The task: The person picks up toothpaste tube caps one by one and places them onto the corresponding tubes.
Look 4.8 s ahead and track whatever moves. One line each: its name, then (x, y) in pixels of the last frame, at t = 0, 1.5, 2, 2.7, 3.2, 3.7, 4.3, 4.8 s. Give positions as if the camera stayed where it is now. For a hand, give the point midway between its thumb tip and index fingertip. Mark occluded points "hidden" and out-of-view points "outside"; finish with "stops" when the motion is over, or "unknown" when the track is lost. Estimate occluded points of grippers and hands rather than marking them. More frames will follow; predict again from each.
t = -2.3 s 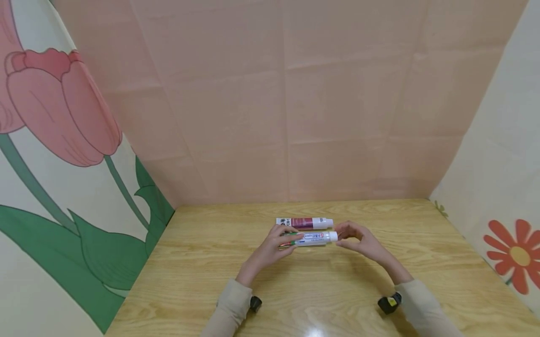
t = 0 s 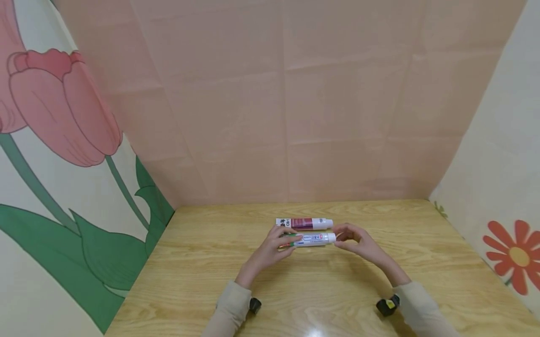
white toothpaste tube with green end: (308, 239) (310, 243) (308, 247) (309, 255) (308, 258) stops
small white toothpaste cap: (333, 238) (335, 243) (334, 247) (333, 255) stops
left hand: (308, 244) (311, 249) (309, 247) (310, 256) (310, 259) unknown
right hand: (345, 238) (347, 244) (343, 249) (342, 257) stops

